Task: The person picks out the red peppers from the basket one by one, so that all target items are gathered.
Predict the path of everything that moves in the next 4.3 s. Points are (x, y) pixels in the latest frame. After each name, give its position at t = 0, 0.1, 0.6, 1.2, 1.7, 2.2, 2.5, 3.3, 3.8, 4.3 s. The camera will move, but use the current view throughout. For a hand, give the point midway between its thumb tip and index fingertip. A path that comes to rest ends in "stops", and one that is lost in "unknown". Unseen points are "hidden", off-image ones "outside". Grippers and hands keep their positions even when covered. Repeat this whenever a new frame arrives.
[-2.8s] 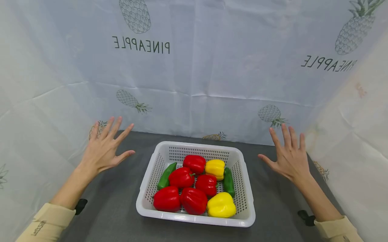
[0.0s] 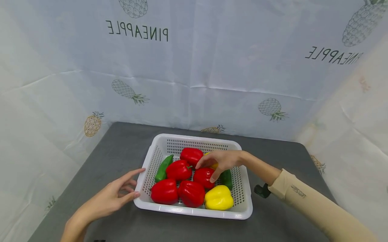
red bell pepper: (204, 178) (204, 178) (204, 179) (205, 179) (205, 176) (211, 166) (214, 163) (233, 148) (243, 146) (248, 145)
right hand: (203, 177) (203, 177) (202, 181) (201, 182) (203, 178) (210, 168) (213, 163) (234, 148) (244, 145) (252, 143)

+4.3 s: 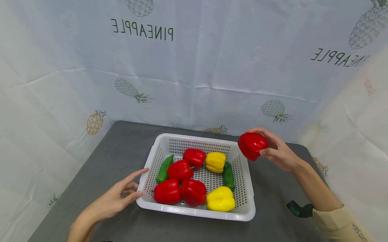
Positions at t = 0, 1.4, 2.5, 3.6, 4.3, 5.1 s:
red bell pepper: (252, 146) (261, 142) (261, 143) (267, 144) (264, 144) (257, 154)
right hand: (256, 144) (263, 142) (264, 139) (264, 144) (263, 145) (257, 156)

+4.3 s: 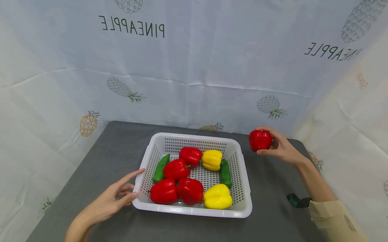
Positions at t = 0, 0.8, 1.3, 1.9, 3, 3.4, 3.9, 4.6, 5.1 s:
red bell pepper: (260, 141) (254, 151) (253, 152) stops
right hand: (259, 142) (253, 152) (252, 153) (253, 150) (244, 134) (226, 137) (202, 141) (188, 152) (188, 158)

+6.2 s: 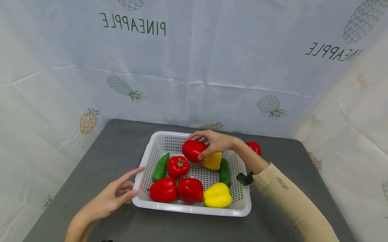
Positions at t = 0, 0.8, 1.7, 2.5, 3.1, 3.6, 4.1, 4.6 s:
red bell pepper: (195, 151) (209, 147) (227, 143) (235, 142) (241, 141) (243, 139) stops
right hand: (193, 151) (209, 148) (230, 143) (242, 140) (244, 141) (245, 139) (246, 137) (250, 135)

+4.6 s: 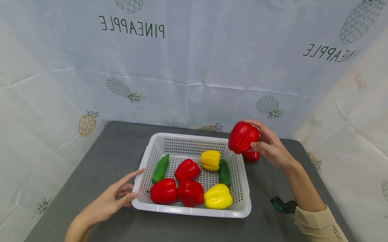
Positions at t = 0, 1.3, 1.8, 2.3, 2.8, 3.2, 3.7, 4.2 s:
red bell pepper: (244, 138) (260, 137) (269, 140) (273, 145) (271, 150) stops
right hand: (248, 136) (260, 138) (269, 141) (273, 145) (271, 151) stops

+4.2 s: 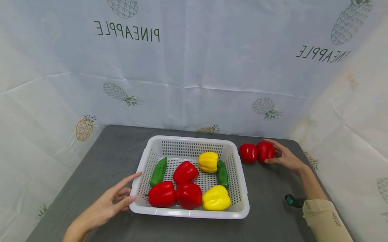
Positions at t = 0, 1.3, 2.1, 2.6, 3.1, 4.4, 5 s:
red bell pepper: (186, 173) (186, 173) (186, 173) (186, 173) (186, 173) (181, 172) (182, 166)
right hand: (266, 152) (258, 137) (231, 141) (210, 147) (193, 153) (180, 174) (181, 165)

